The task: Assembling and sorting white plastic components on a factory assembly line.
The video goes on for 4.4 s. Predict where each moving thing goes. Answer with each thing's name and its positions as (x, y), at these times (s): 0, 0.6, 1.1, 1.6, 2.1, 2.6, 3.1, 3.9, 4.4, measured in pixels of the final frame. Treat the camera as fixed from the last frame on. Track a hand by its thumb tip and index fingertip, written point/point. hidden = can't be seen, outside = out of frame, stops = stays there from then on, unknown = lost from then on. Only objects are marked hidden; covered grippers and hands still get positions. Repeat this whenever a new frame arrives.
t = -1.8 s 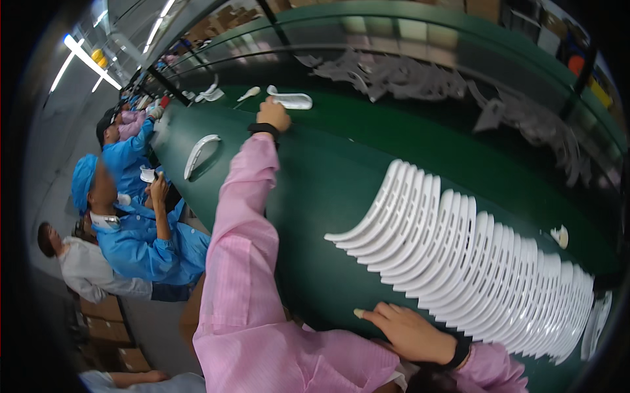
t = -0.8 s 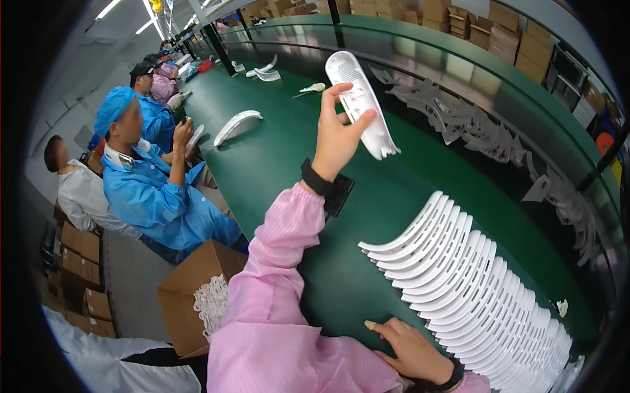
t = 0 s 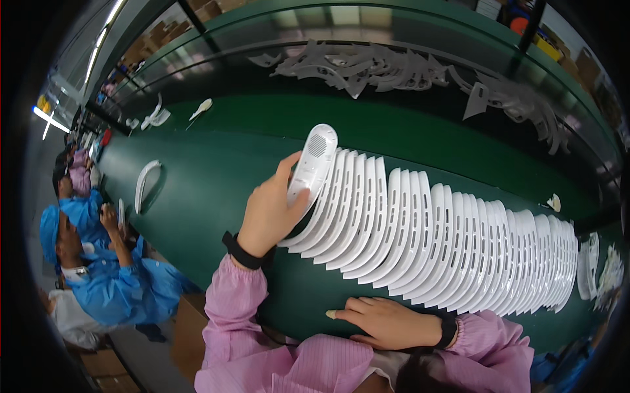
curved white plastic shell: (311, 175) (318, 193) (306, 197) stops
left hand: (299, 192)/(299, 158) (308, 224)/(306, 182) (296, 212)/(293, 184) (326, 210)/(314, 182) (327, 211)/(316, 189) (338, 210)/(320, 188) (338, 208)/(317, 186) (362, 213)/(330, 187) (351, 212)/(321, 178)
right hand: (356, 337)/(335, 313) (359, 335)/(335, 313) (357, 337)/(334, 312) (369, 331)/(342, 310) (369, 334)/(337, 309) (369, 336)/(347, 298) (366, 341)/(341, 312) (352, 338)/(316, 303) (344, 343)/(309, 298)

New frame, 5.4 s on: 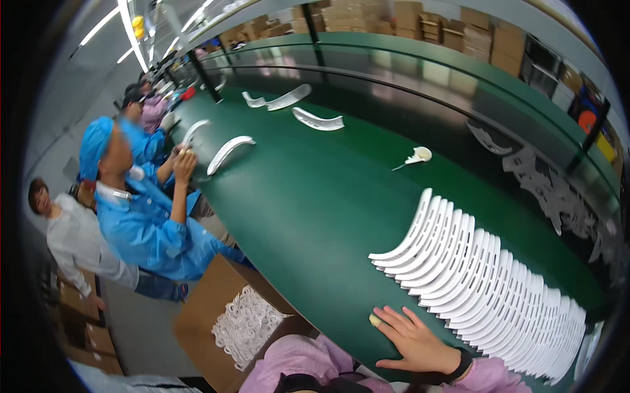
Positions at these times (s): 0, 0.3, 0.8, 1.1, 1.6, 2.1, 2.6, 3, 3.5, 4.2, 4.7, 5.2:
curved white plastic shell: (318, 122) (318, 122) (330, 127) (333, 100) (361, 132) (390, 166) (394, 186) (407, 221) (400, 220) stops
left hand: (256, 380)/outside (335, 201)/(334, 194) (329, 118)/(322, 130) (335, 114)/(334, 113) (354, 156)/(346, 137) (375, 189)/(364, 155) (385, 210)/(375, 182) (399, 232)/(395, 215) (382, 223)/(380, 203) (393, 218)/(388, 205) stops
right hand: (378, 363)/(377, 319) (380, 361)/(379, 317) (386, 352)/(374, 321) (388, 352)/(377, 320) (387, 350)/(374, 319) (384, 359)/(374, 321) (389, 355)/(374, 323) (396, 354)/(374, 324) (395, 357)/(375, 321) (400, 355)/(380, 315) (396, 349)/(382, 312) (392, 348)/(382, 310)

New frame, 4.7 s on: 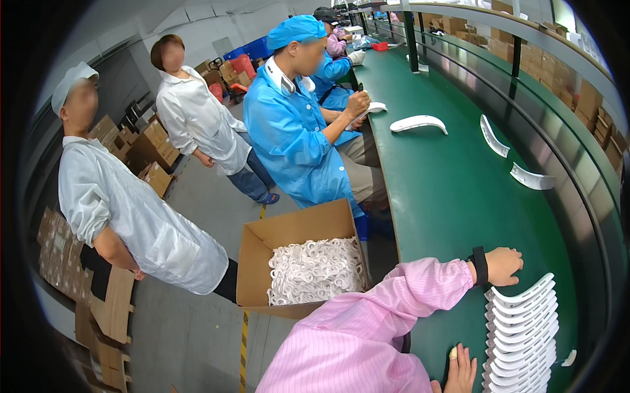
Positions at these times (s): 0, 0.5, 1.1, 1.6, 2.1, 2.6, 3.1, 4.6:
curved white plastic shell: (533, 180) (533, 180) (533, 180) (533, 180) (533, 180) (533, 180) (566, 241) (538, 184)
curved white plastic shell: (492, 138) (492, 138) (492, 138) (492, 138) (492, 138) (492, 138) (492, 138) (548, 222)
left hand: (513, 282)/(515, 269) (513, 282)/(514, 269) (513, 281)/(514, 268) (513, 279)/(514, 266) (512, 281)/(513, 268) (510, 276)/(512, 262) (546, 233)/(553, 214) (542, 202)/(536, 197)
right hand: (435, 386)/(458, 350) (436, 382)/(459, 348) (434, 388)/(459, 347) (436, 389)/(459, 346) (434, 391)/(457, 347) (421, 385)/(449, 349) stops

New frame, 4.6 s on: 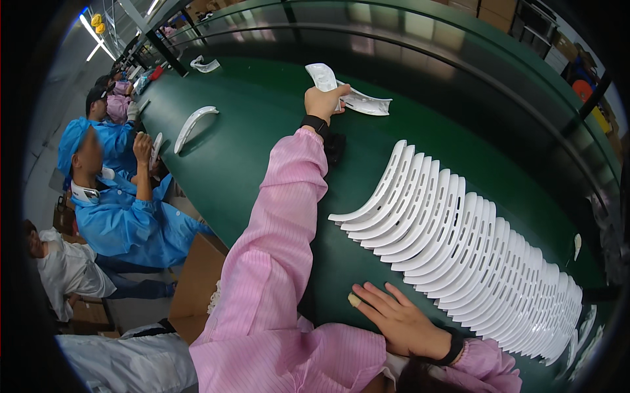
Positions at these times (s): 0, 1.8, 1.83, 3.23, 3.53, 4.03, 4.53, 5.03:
curved white plastic shell: (324, 81) hidden hidden (298, 162) (303, 173) (304, 182) (320, 179) (327, 186)
curved white plastic shell: (364, 102) hidden hidden (324, 190) stops
white plastic shell with round grille: hidden (530, 390) (530, 390) (554, 376) (566, 312) (408, 250) (347, 263) (352, 248)
left hand: (349, 89)/(341, 90) (456, 151)/(442, 111) (419, 139)/(407, 99) (289, 184)/(281, 179) (296, 205)/(293, 171) (330, 218)/(324, 187) (329, 225)/(332, 204) (352, 301)/(365, 270)
right hand: (376, 334)/(355, 298) (344, 325)/(341, 298) (348, 327)/(345, 299) (551, 383)/(556, 377) (555, 330)/(575, 312) (422, 319)/(426, 278) (380, 304)/(382, 292) (383, 283)/(386, 260)

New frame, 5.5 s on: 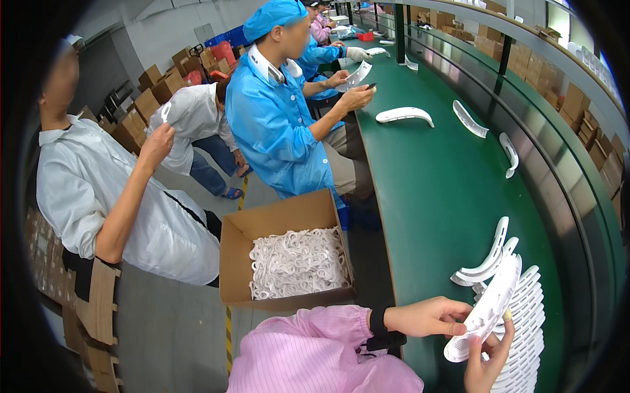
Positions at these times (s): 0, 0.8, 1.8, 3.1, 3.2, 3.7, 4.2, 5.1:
curved white plastic shell: (492, 253) (492, 253) (492, 253) (508, 252) (513, 258) (526, 269) stops
curved white plastic shell: (505, 253) (505, 253) (505, 253) (509, 263) (513, 268) (515, 278) stops
white plastic shell with round grille: (487, 308) (479, 280) (415, 146) (437, 156) stops
curved white plastic shell: (510, 154) (510, 154) (510, 154) (510, 154) (510, 154) (510, 154) (585, 264) (533, 205)
left hand: (465, 332)/(479, 320) (459, 308)/(472, 300) (412, 150)/(404, 153) (479, 272)/(496, 251) (482, 277)/(499, 259) (548, 224)/(532, 217) (552, 236)/(545, 236) (505, 190)/(506, 190)
right hand: (477, 340)/(502, 319) (464, 345)/(496, 319) (407, 361)/(428, 327) (412, 359)/(427, 327) (413, 358)/(429, 326) (407, 355)/(424, 325) stops

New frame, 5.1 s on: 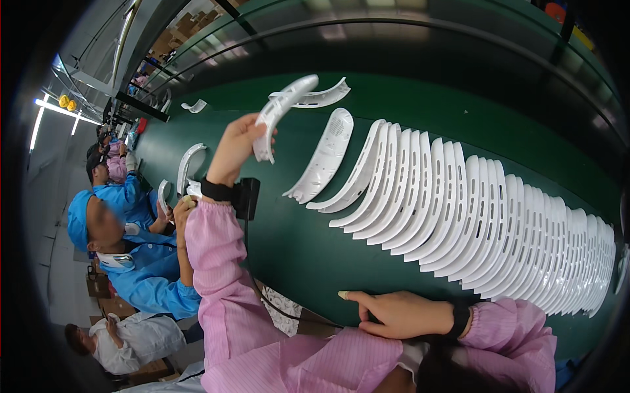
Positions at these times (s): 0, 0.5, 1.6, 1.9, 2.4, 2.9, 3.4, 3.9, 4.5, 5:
curved white plastic shell: (277, 110) (324, 145) (337, 162) stops
curved white plastic shell: (321, 97) (321, 97) (321, 97) (321, 97) (364, 82) (279, 111) (325, 156) (323, 157) (329, 159) (329, 159)
left hand: (265, 125)/(273, 119) (302, 159)/(304, 144) (336, 182)/(326, 161) (317, 127)/(310, 117) (320, 73)/(321, 63) (278, 75)/(285, 68) (342, 125)/(337, 111) (316, 167)/(317, 162) (287, 129)/(291, 135) (299, 129)/(287, 134)

